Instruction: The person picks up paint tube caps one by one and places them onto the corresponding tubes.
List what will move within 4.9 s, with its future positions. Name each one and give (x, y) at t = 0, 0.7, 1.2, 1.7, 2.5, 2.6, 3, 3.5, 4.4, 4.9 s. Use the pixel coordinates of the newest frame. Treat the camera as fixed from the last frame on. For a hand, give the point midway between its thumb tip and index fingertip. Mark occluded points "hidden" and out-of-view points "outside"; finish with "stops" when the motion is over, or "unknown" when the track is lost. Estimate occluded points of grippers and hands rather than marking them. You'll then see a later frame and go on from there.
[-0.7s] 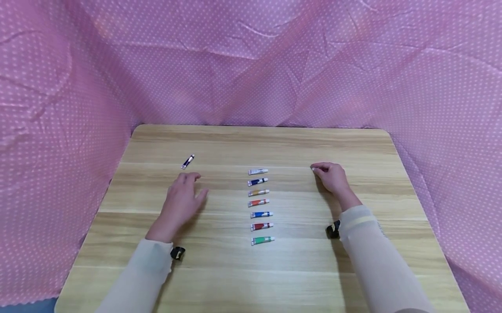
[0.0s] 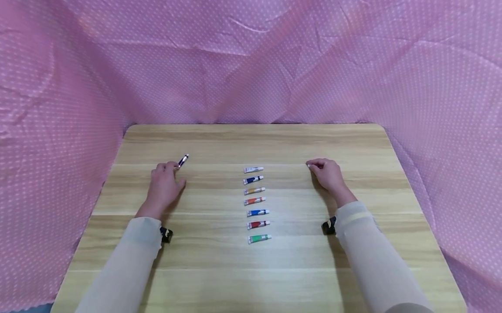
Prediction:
purple paint tube: (183, 161) (183, 161) (180, 164) (178, 164) (179, 171) (180, 171) (184, 173) (192, 177) (208, 189) (223, 198)
small white tube cap: (308, 166) (308, 166) (309, 166) (313, 163) (331, 157) (331, 157) (332, 159) (333, 162) (319, 171) (292, 189)
left hand: (178, 172) (177, 166) (175, 167) (173, 167) (174, 174) (175, 175) (179, 176) (188, 181) (202, 192) (216, 201)
right hand: (305, 164) (305, 165) (306, 165) (310, 162) (326, 155) (326, 156) (327, 155) (329, 158) (316, 170) (288, 187)

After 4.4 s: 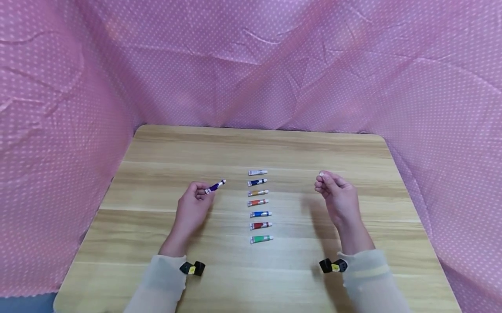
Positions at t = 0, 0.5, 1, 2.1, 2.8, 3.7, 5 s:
purple paint tube: (215, 187) (229, 196) (241, 201) (252, 208) (255, 210) (254, 209) (261, 217)
small white tube cap: (322, 175) (295, 190) (276, 197) (265, 205) (268, 209) (269, 208) (271, 217)
left hand: (209, 190) (222, 199) (235, 203) (245, 211) (248, 211) (248, 210) (254, 221)
right hand: (318, 173) (291, 189) (273, 197) (262, 204) (265, 210) (265, 209) (269, 216)

